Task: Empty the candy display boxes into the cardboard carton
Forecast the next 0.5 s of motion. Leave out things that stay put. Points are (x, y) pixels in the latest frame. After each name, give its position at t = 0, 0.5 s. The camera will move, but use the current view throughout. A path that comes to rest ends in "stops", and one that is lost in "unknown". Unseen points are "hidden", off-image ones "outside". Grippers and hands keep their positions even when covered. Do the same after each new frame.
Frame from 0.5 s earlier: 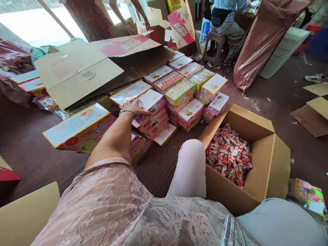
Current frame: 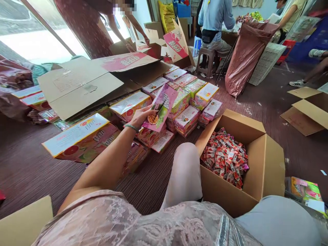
purple passion fruit candy box: (188, 125) (250, 146)

